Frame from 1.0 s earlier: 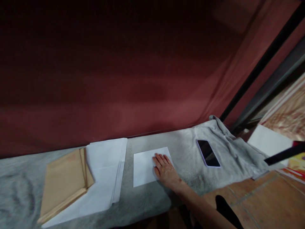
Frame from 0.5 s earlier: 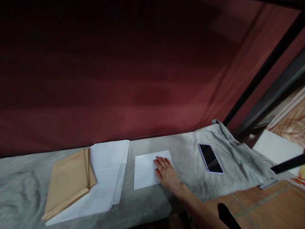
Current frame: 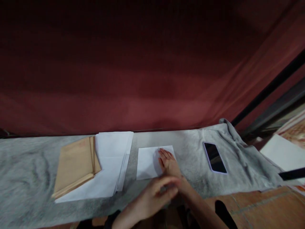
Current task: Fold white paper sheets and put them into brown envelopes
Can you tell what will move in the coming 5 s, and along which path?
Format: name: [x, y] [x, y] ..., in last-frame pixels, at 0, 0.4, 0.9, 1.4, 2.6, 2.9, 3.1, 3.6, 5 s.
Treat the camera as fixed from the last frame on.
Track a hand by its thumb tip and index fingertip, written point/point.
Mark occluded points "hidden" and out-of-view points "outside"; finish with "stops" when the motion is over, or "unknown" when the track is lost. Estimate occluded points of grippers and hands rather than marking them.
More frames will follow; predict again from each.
left hand: [169, 177]/[172, 172] [159, 160]/[154, 149] [153, 160]/[147, 149] [153, 163]/[154, 151] [157, 165]/[156, 153] [156, 166]/[156, 154] [157, 165]/[154, 153] [154, 164]/[148, 153] [154, 159]/[153, 149]
right hand: [160, 160]/[158, 152] [157, 159]/[155, 150] [165, 158]/[168, 148] [158, 163]/[157, 153] [164, 160]/[165, 149] [160, 165]/[161, 154] [164, 164]/[166, 152] [170, 161]/[174, 150] [161, 157]/[162, 147]

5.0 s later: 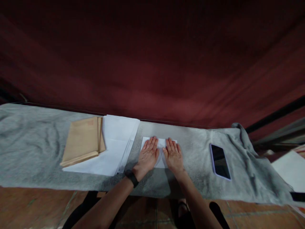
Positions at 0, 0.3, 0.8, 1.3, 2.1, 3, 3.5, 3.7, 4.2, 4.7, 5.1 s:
left hand: [157, 150]/[158, 141] [156, 150]/[154, 140] [155, 151]/[151, 140] [157, 155]/[155, 143] [156, 158]/[154, 146] [167, 162]/[166, 150] [171, 176]/[172, 163] [172, 183]/[173, 167] [170, 191]/[173, 177] [162, 154]/[158, 142] [159, 151]/[155, 139]
right hand: [164, 150]/[167, 141] [168, 150]/[171, 141] [174, 152]/[178, 143] [174, 152]/[177, 142] [167, 158]/[171, 147] [173, 156]/[175, 147] [162, 155]/[161, 147] [160, 155]/[158, 146] [160, 150]/[159, 141] [161, 151]/[159, 142] [163, 151]/[164, 141]

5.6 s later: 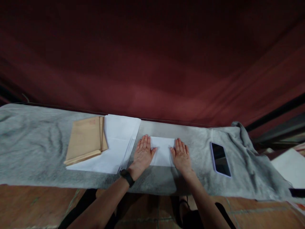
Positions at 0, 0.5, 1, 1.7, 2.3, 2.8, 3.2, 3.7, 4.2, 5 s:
left hand: [155, 148]/[149, 138] [161, 160]/[164, 149] [159, 156]/[154, 144] [163, 154]/[165, 143] [162, 149]/[158, 139] [166, 160]/[166, 148] [166, 164]/[167, 152] [169, 168]/[167, 153] [160, 155]/[156, 143] [157, 151]/[153, 140]
right hand: [172, 149]/[176, 141] [164, 155]/[166, 144] [171, 154]/[176, 145] [166, 152]/[166, 144] [170, 150]/[174, 142] [174, 152]/[177, 142] [166, 157]/[165, 147] [172, 157]/[174, 146] [175, 156]/[179, 146] [178, 153]/[179, 156]

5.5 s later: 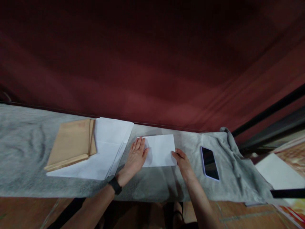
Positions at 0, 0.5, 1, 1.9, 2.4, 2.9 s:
folded white paper sheet: [156, 151] [167, 143] [161, 144] [161, 145] [157, 163] [157, 163]
left hand: [147, 149]/[144, 139] [144, 143]/[141, 140] [151, 148]/[151, 145] [150, 147]/[150, 143] [143, 162]/[152, 160] [142, 168]/[151, 166]
right hand: [172, 153]/[172, 154] [175, 151]/[176, 148] [167, 156]/[168, 153] [173, 151]/[172, 149] [173, 154]/[171, 147] [156, 168]/[155, 156]

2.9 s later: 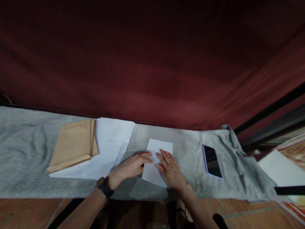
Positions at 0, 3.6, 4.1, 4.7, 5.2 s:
right hand: [158, 167]/[157, 155] [165, 162]/[168, 151] [165, 163]/[169, 152] [162, 164]/[162, 151] [163, 165]/[160, 153]

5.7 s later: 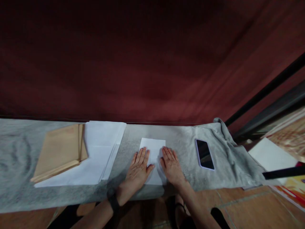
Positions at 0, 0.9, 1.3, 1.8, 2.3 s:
left hand: [152, 165]/[149, 151] [148, 165]/[144, 150] [154, 170]/[153, 155] [151, 173]/[148, 157] [156, 181]/[154, 165]
right hand: [161, 160]/[161, 150] [164, 159]/[165, 149] [159, 163]/[159, 151] [160, 163]/[162, 151] [149, 162]/[146, 152]

